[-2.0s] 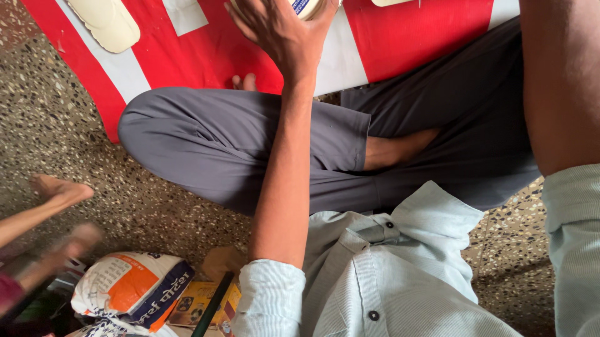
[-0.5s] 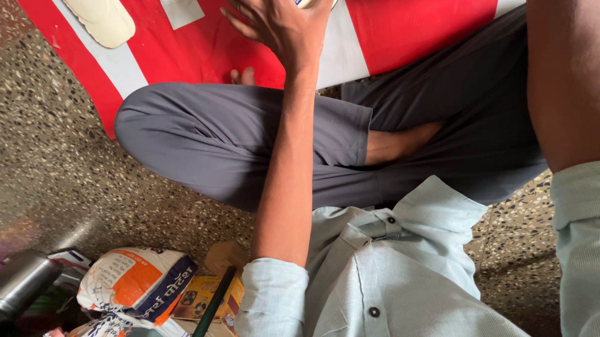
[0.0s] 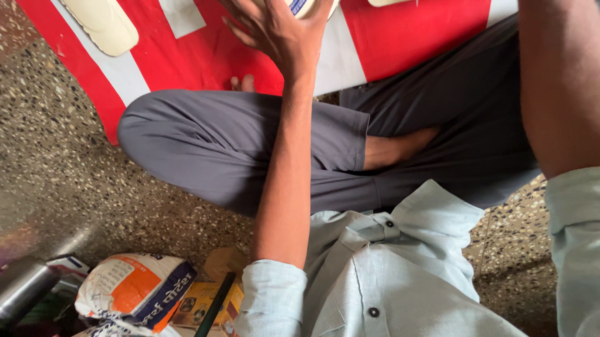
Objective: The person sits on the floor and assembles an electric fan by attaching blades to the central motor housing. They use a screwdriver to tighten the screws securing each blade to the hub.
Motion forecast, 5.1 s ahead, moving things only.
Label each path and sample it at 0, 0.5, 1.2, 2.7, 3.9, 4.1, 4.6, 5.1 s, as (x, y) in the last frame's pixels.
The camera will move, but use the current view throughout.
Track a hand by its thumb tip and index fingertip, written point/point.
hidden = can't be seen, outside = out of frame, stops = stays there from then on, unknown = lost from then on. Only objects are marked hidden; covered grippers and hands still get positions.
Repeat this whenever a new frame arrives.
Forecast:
round cream fan motor housing: (302, 6) outside outside outside outside outside outside outside
long cream fan blade: (389, 2) outside outside outside outside outside outside outside

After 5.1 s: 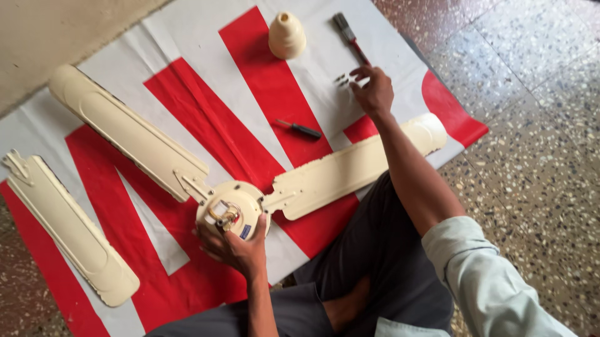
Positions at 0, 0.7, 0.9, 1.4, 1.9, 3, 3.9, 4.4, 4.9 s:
small metal screw: (353, 79) (324, 103) (281, 165) (254, 193) (266, 185) (255, 195) (258, 195) stops
left hand: (265, 216)/(213, 213) (264, 211)/(217, 210) (262, 208)/(214, 211) (262, 207)/(211, 212) (263, 206)/(195, 227) (267, 207)/(206, 209) stops
right hand: (352, 86)/(353, 76) (328, 101)/(332, 100) (289, 163)/(283, 157) (265, 195)/(254, 188) (273, 184)/(268, 180) (263, 196)/(250, 185) (265, 195)/(261, 192) (264, 196)/(263, 191) (266, 196)/(265, 190)

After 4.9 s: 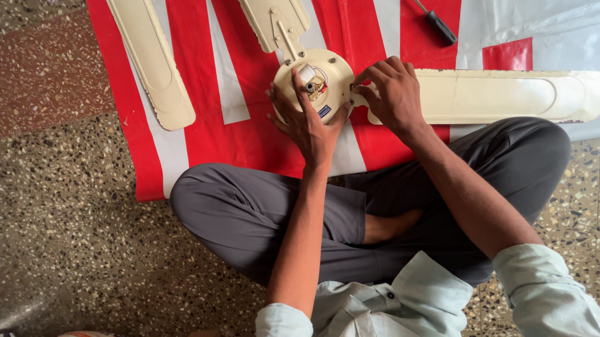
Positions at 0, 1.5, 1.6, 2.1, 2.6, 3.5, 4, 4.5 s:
right hand: (356, 91)/(360, 84) (355, 90)/(358, 81) (355, 90)/(359, 82) (353, 90)/(358, 80) (352, 92)/(356, 82) outside (501, 25)/(511, 26) unknown

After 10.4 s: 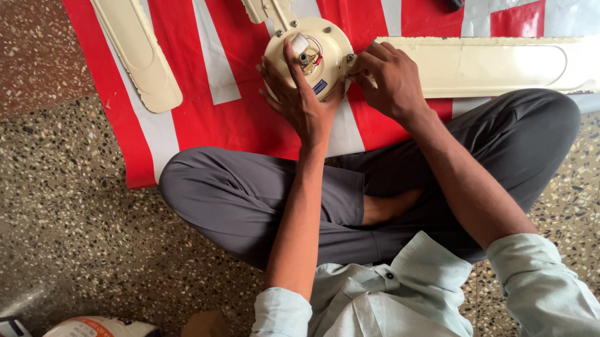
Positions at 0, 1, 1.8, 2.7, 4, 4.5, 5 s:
round cream fan motor housing: (307, 58) (307, 60) (306, 60) (312, 71) stops
black-handled screwdriver: (457, 3) (457, 3) hidden (447, 11) (401, 118) (420, 89) (410, 93)
left hand: (345, 77)/(284, 46) (345, 77)/(284, 45) (323, 75)/(304, 48) (385, 64)/(381, 38) (393, 43)/(377, 45) (384, 52)/(363, 53) (382, 58)/(369, 51)
right hand: (354, 80)/(356, 72) (412, 47)/(411, 40) (434, 27)/(444, 11) (432, 15)/(443, 5) (416, 98)/(399, 109) (432, 82)/(414, 86) (420, 86)/(407, 88)

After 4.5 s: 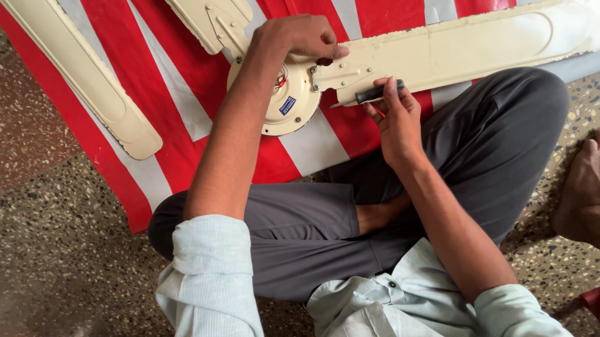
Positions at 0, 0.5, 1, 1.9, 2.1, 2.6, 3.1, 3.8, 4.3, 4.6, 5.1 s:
black-handled screwdriver: (373, 94) (366, 98) (362, 97) (306, 61) (301, 58) (286, 62) (298, 61) (311, 54) (314, 57) (318, 64) (312, 67)
left hand: (343, 54)/(325, 59) (341, 62)/(329, 56) (323, 71)/(324, 65) (322, 69)/(328, 62) (317, 69)/(325, 64) (313, 72)/(303, 68) (301, 73)/(304, 52) (319, 100)/(305, 66) (319, 93)/(306, 69) stops
right hand: (392, 80)/(376, 86) (381, 85)/(371, 88) (378, 85)/(369, 88) (317, 60)/(314, 51) (308, 55)/(309, 45) (297, 58)/(310, 52) (306, 57)/(317, 53) (317, 49)/(320, 36) (314, 57)/(327, 54) (318, 59)/(332, 64) (307, 62)/(324, 62)

